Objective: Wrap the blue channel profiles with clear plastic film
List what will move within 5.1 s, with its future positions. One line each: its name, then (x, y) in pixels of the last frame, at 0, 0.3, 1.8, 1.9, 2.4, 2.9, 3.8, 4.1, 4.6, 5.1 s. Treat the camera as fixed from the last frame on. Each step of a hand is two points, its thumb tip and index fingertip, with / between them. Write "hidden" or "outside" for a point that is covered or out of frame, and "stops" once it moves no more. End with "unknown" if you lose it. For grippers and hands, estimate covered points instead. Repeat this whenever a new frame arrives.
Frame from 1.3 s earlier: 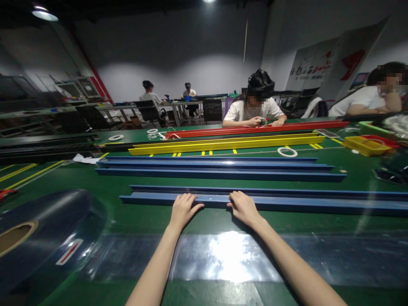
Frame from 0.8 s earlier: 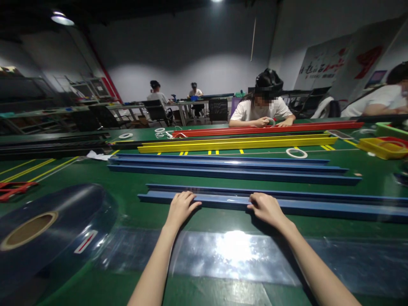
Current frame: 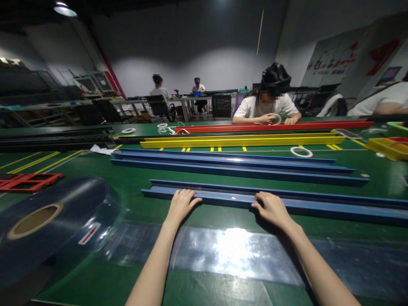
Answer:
long blue channel profile: (287, 204) (287, 205) (271, 204) (271, 203) (272, 203) (271, 201) (257, 198) (257, 198) (256, 198) (276, 200)
left hand: (201, 199)/(196, 195) (201, 199)/(196, 196) (202, 199)/(196, 199) (201, 199)/(196, 197) (196, 194)/(194, 195) (189, 186)/(187, 191) unknown
right hand: (254, 203)/(256, 204) (254, 203)/(256, 204) (221, 203)/(222, 200) (220, 202)/(221, 199) (216, 201)/(216, 198) (216, 197)/(216, 191) (201, 200)/(203, 194) (201, 200)/(203, 194) (201, 200)/(205, 193) (238, 202)/(237, 190)

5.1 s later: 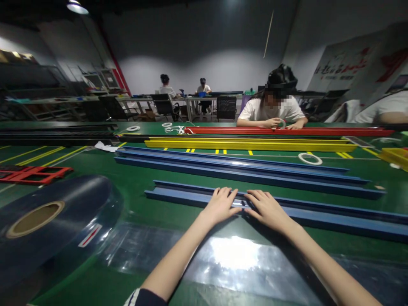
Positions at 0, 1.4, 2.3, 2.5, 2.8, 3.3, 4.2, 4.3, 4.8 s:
long blue channel profile: (287, 211) (261, 196) (224, 188) (227, 187) (230, 185) (234, 181) (241, 179) stops
left hand: (240, 207)/(237, 190) (209, 198)/(210, 181) (242, 194)/(240, 179) (240, 194)/(239, 179) (243, 191)/(241, 177) (248, 185)/(246, 172) (232, 160)/(228, 152) stops
right hand: (246, 209)/(244, 196) (284, 207)/(282, 189) (247, 195)/(252, 180) (248, 195)/(251, 180) (251, 192)/(251, 178) (256, 186)/(255, 173) (254, 161)/(255, 155) stops

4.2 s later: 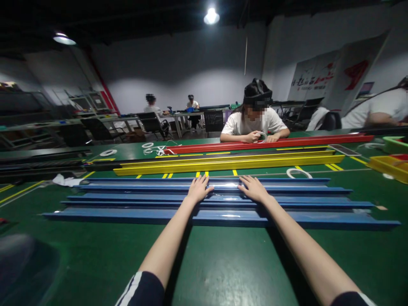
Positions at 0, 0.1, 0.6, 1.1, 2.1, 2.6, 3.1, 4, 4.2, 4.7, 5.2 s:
long blue channel profile: (217, 185) (218, 185) (218, 185) (219, 182) (228, 212) (236, 241) (244, 253) (218, 242) (214, 238) (207, 241) (208, 238)
left hand: (213, 187)/(209, 177) (213, 188)/(210, 178) (214, 185)/(211, 178) (214, 185)/(210, 176) (215, 217)/(212, 194) (229, 244)/(223, 217) (235, 255)/(227, 228) (230, 247)/(218, 222) (227, 244)/(217, 220) (224, 242)/(215, 219) (204, 240)/(199, 219)
right hand: (238, 186)/(240, 177) (238, 187)/(239, 177) (236, 186)/(238, 177) (236, 185)/(240, 175) (256, 218)/(260, 193) (274, 242)/(277, 214) (279, 255)/(281, 228) (269, 249)/(271, 223) (266, 247)/(268, 221) (263, 247)/(266, 220) (256, 250)/(253, 226)

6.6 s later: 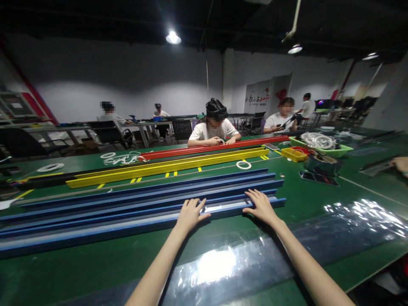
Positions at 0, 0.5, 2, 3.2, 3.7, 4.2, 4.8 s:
long blue channel profile: (159, 219) (151, 224) (146, 223) (144, 224) (144, 223) (148, 223) (149, 224)
clear plastic film strip: (214, 273) (214, 273) (221, 271) (191, 206) (188, 208) (180, 209) (175, 212)
left hand: (209, 214)/(206, 200) (196, 217)/(195, 204) (191, 248)/(186, 247) (171, 196)/(169, 192) (150, 206)/(157, 196) (137, 193)/(133, 198) (215, 216)/(217, 207)
right hand: (244, 208)/(245, 193) (241, 209)/(241, 195) (239, 241)/(240, 239) (235, 201)/(232, 203) (230, 199)/(228, 200) (219, 198)/(218, 199) (222, 198)/(220, 196)

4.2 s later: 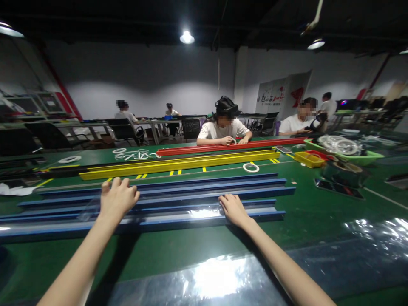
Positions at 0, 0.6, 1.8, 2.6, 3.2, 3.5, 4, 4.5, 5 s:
long blue channel profile: (147, 221) (147, 222) (159, 222) (157, 222) (162, 223) (163, 222) (166, 218) (164, 220) (161, 220)
left hand: (137, 190)/(134, 194) (215, 221)/(218, 212) (213, 220)/(211, 213) (214, 223)/(215, 213) (214, 218)/(214, 213) (232, 219)/(230, 211) (232, 220)/(234, 209) stops
right hand: (221, 202)/(220, 202) (224, 202)/(222, 200) (251, 212)/(252, 215) (242, 222)/(242, 214) (263, 215)/(262, 204) (266, 217)/(264, 207) stops

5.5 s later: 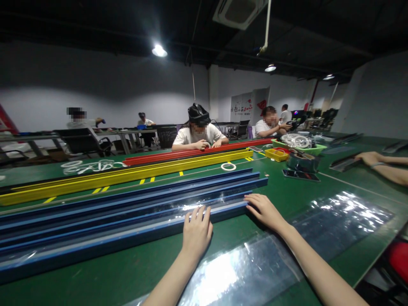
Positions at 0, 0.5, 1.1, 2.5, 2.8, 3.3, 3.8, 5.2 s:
left hand: (208, 219)/(211, 208) (208, 219)/(211, 209) (209, 219)/(211, 210) (208, 219)/(210, 212) (208, 218)/(208, 213) stops
right hand: (248, 206)/(243, 201) (248, 205)/(243, 201) (248, 205)/(243, 201) (254, 203)/(251, 201) (253, 203)/(251, 202) (253, 204)/(251, 202) (258, 196)/(263, 180) (256, 199)/(254, 198)

